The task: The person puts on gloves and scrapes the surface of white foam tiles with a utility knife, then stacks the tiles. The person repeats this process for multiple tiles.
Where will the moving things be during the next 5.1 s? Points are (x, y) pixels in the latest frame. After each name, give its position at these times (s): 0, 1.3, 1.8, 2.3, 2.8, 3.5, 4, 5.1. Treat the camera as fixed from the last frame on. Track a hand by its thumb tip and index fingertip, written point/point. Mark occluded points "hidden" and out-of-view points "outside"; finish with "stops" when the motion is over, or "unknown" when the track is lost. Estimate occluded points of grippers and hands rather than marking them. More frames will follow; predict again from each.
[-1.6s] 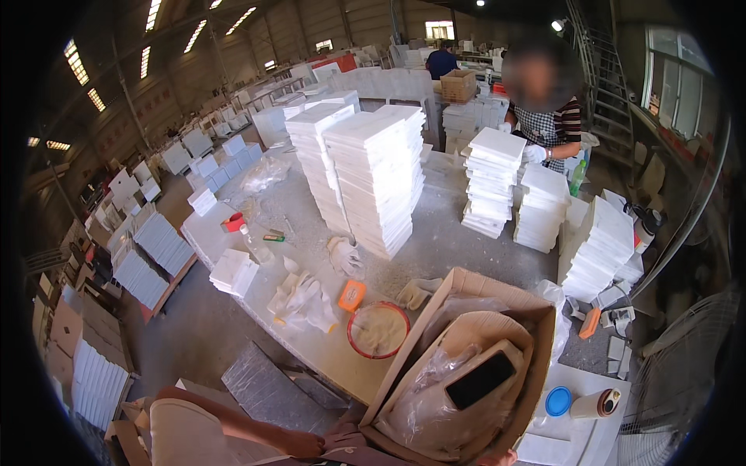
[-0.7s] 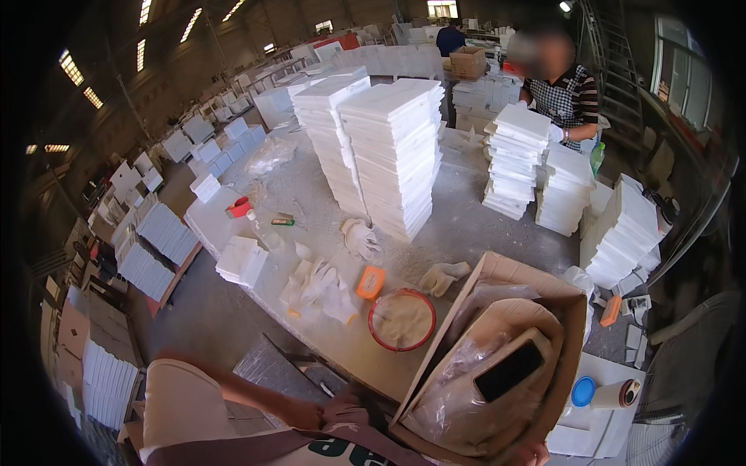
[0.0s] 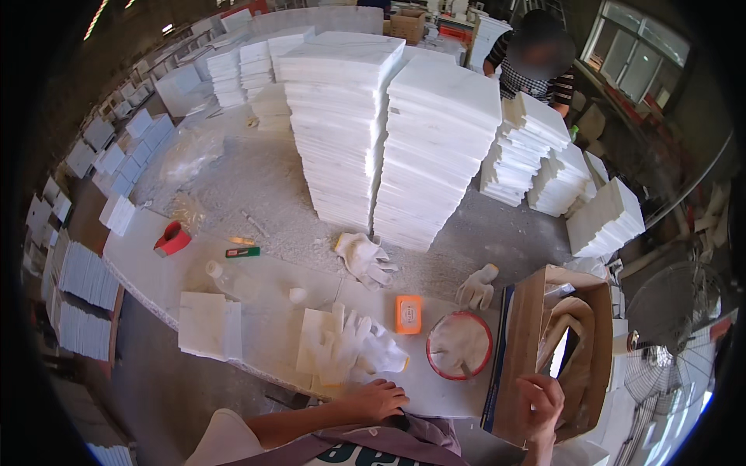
black smartphone: (563, 352) (563, 352) (563, 352) (563, 352) (563, 352) (558, 344) (583, 315) (579, 319)
white knit glove with yellow cuff: (380, 351) (384, 352) (379, 361) (394, 385) (394, 388) (401, 403) (403, 401) (386, 395)
left hand: (401, 413)/(404, 399) (388, 378)/(400, 363) (370, 365)/(373, 357) (391, 405)/(388, 388) (362, 385)/(363, 379) (368, 402)/(373, 396) (368, 401)/(374, 395) (353, 383)/(354, 377)
right hand: (527, 395)/(524, 385) (413, 434)/(409, 426) (396, 410)/(399, 390) (388, 394)/(393, 376) (534, 373)/(538, 363) (547, 336)/(573, 329) (574, 306)/(597, 306) unknown

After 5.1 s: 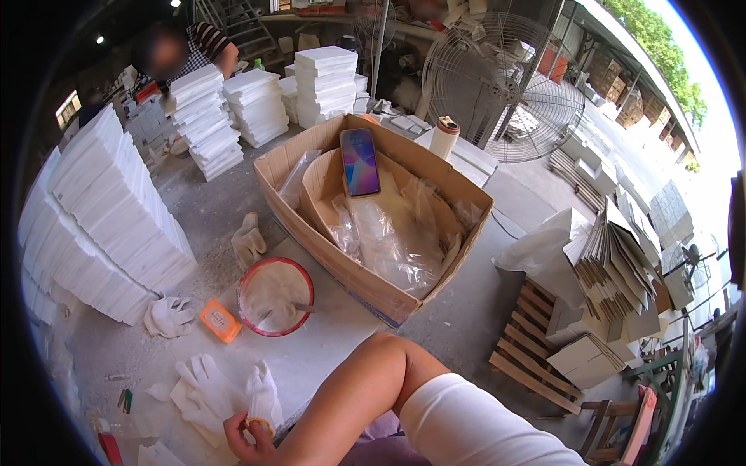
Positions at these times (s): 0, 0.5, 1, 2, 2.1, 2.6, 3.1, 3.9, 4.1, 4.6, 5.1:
white knit glove with yellow cuff: (263, 397) (260, 397) (244, 416) (199, 365) (195, 364) (193, 350) (191, 343) (187, 361) (186, 338) (192, 337) (176, 315)
left hand: (245, 414)/(239, 409) (244, 405)/(237, 402) (217, 425)/(213, 424) (204, 397)/(188, 390) (204, 394)/(188, 386) (233, 389)/(220, 384) (236, 386)/(227, 387) (235, 384)/(224, 381) (238, 378)/(228, 375) (256, 369)/(248, 366) (218, 336)/(194, 320)

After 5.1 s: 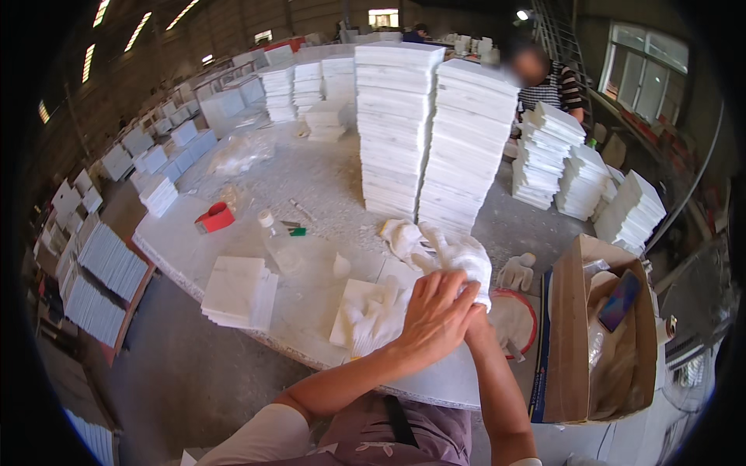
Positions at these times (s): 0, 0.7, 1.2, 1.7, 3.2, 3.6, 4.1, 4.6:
white knit glove with yellow cuff: (462, 263) (455, 270) (473, 291) hidden hidden hidden hidden hidden
white knit glove with yellow cuff: (375, 318) (375, 318) (375, 318) (384, 321) (398, 358) (459, 370) (499, 369) hidden
left hand: (476, 309)/(479, 284) (470, 329)/(470, 327) (485, 356)/(492, 351) (362, 324)/(361, 310) (433, 332)/(433, 318) (500, 363)/(509, 332) (518, 368)/(522, 347) (501, 354)/(507, 336)
right hand: (449, 254)/(459, 231) (420, 247)/(424, 230) (447, 264)/(463, 233) (519, 338)/(538, 307) (415, 356)/(412, 333) (471, 370)/(462, 350) (535, 350)/(501, 333) (532, 345)/(486, 330)

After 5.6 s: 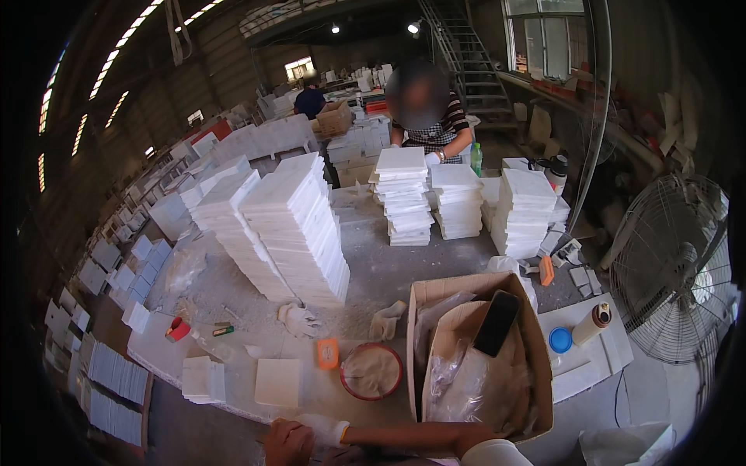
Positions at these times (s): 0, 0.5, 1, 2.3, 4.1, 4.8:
white knit glove with yellow cuff: hidden hidden (292, 437) (311, 423) (272, 398) (255, 383)
left hand: (305, 431)/(302, 425) (298, 440)/(295, 433) (301, 462)/(298, 453) (315, 420)/(321, 412) (261, 383)/(283, 375) (277, 372)/(272, 355)
right hand: (293, 435)/(286, 429) (290, 439)/(281, 433) (297, 448)/(290, 448) (323, 454)/(316, 452) (272, 439)/(283, 438) (260, 428)/(271, 431)

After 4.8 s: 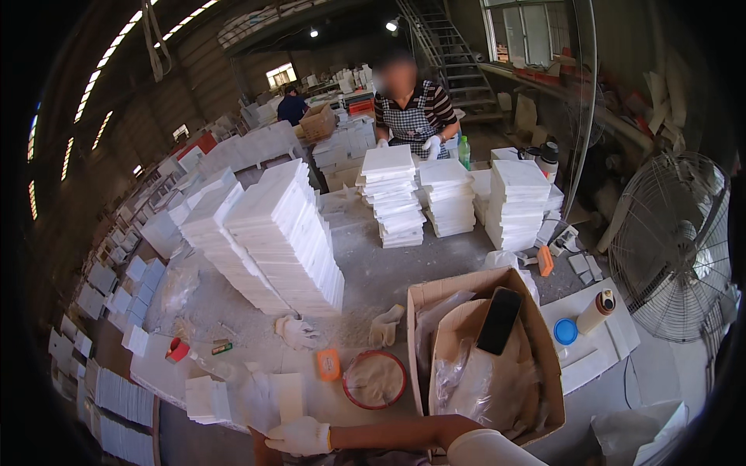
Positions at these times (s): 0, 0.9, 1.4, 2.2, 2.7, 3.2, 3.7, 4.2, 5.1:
left hand: (278, 388)/(271, 372) (285, 398)/(283, 384) (286, 413)/(273, 400) (319, 443)/(312, 429) (317, 440)/(310, 426) (318, 433)/(309, 421) (302, 420)/(290, 410) (270, 427)/(272, 419) (327, 430)/(325, 422)
right hand: (267, 446)/(279, 449) (276, 462)/(285, 457) (277, 452)/(278, 445) (301, 455)/(298, 451) (298, 445)/(299, 440) (288, 449)/(289, 444) (292, 448)/(289, 444) (288, 461)/(274, 455) (290, 435)/(277, 431)

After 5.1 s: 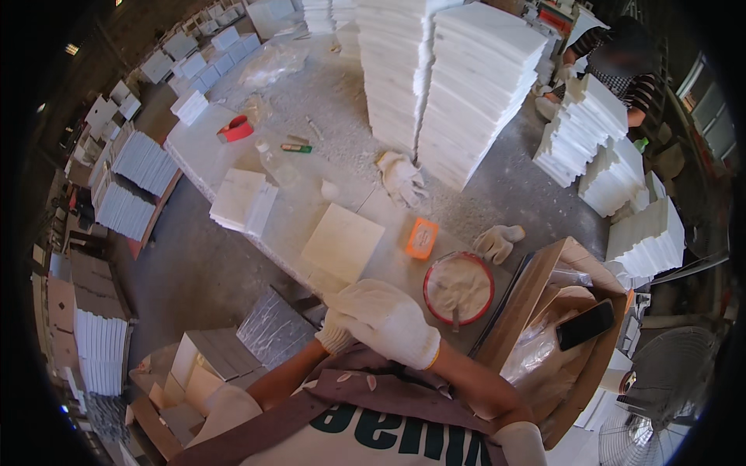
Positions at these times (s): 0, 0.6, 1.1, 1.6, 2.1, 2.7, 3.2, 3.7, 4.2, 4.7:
clear plastic bottle with white cap: (279, 167) (279, 167) (279, 167) (279, 167) (279, 167) (267, 74) outside (300, 103) (297, 156) (288, 161)
left hand: (367, 307)/(369, 297) (335, 262)/(337, 236) (332, 284)/(345, 258) (311, 266)/(319, 240) (289, 204)/(267, 177) (263, 48)/(265, 46) unknown
right hand: (350, 321)/(336, 309) (364, 306)/(361, 292) (365, 291)/(386, 267) (378, 295)/(385, 272) (376, 294)/(382, 272) (372, 286)/(375, 263) (373, 287)/(375, 264) (372, 288)/(373, 264) (375, 289)/(375, 264) (368, 285)/(368, 264)

